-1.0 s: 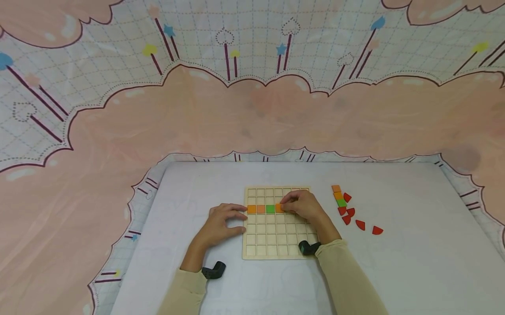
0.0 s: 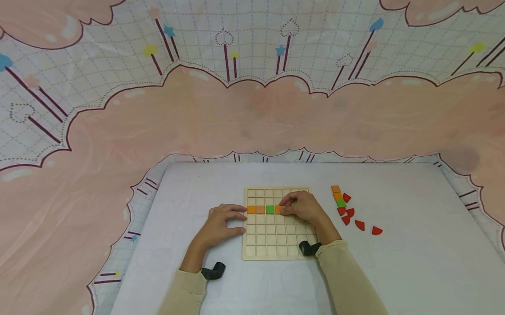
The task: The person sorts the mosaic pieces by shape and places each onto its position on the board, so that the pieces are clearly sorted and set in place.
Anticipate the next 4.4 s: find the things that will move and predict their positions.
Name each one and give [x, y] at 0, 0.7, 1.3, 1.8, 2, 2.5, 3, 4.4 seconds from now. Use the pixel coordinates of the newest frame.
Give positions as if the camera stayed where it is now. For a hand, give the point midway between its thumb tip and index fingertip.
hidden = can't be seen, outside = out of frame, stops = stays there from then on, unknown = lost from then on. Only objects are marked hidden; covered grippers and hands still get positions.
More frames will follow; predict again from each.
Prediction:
peach square tile: [335, 189] [335, 189] [335, 189] [335, 189] [335, 189] [335, 189] [335, 194] [322, 199]
right hand: [275, 209] [276, 209] [287, 201] [318, 190] [326, 188] [330, 187] [330, 193] [317, 196]

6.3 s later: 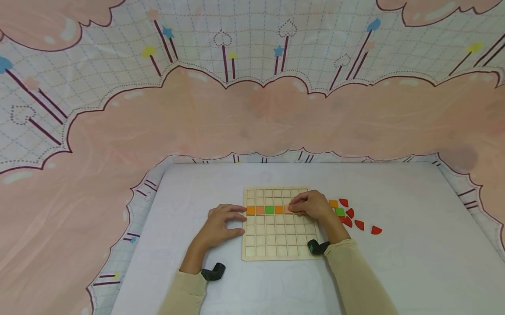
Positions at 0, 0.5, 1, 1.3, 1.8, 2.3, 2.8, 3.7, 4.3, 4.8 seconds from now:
orange square tile: [333, 204] [333, 204] [333, 204] [333, 204] [333, 204] [333, 204] [333, 204] [325, 202] [309, 200] [299, 206]
right hand: [284, 206] [284, 207] [285, 208] [286, 207] [310, 193] [327, 200] [327, 203] [321, 199] [304, 198] [295, 203]

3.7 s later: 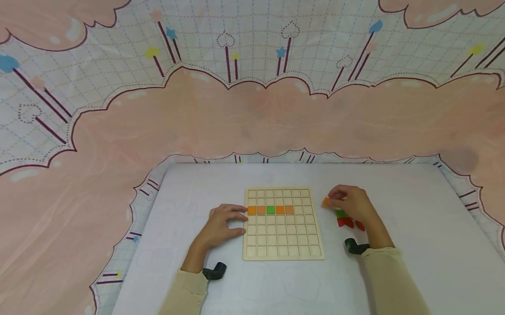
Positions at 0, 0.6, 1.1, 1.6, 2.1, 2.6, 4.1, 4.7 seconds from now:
orange square tile: [326, 202] [311, 201] [300, 206] stops
right hand: [322, 200] [305, 198] [296, 204] [295, 204] [294, 206] [294, 206] [311, 193] [334, 206]

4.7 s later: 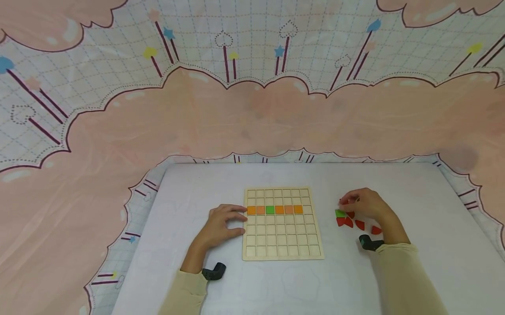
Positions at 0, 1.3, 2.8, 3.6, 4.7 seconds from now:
green square tile: [340, 213] [339, 213] [307, 206] stops
right hand: [334, 206] [335, 213] [304, 202] [304, 207] [304, 207]

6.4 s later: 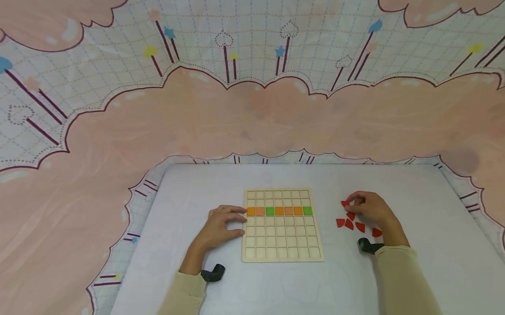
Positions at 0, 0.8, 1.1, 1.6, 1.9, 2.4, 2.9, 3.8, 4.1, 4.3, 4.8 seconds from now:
red quarter-circle tile: [346, 204] [346, 200] [336, 198] [298, 202] [280, 206] [260, 213] [256, 214] [252, 222] stops
right hand: [340, 206] [340, 200] [329, 197] [290, 202] [273, 204] [253, 213] [248, 213] [248, 220] stops

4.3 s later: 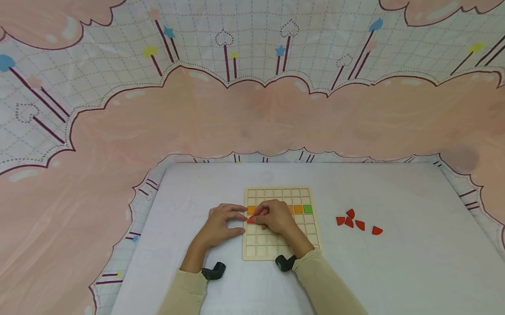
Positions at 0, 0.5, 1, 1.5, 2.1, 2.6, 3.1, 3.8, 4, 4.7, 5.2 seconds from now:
red quarter-circle tile: [350, 214] [350, 214] [350, 214] [350, 214] [350, 214] [349, 213] [350, 214] [350, 212] [344, 213] [311, 208] [291, 212]
right hand: [248, 218] [249, 218] [261, 210] [303, 198] [346, 211] [341, 214] [345, 216] [345, 213] [336, 208] [303, 207] [286, 210]

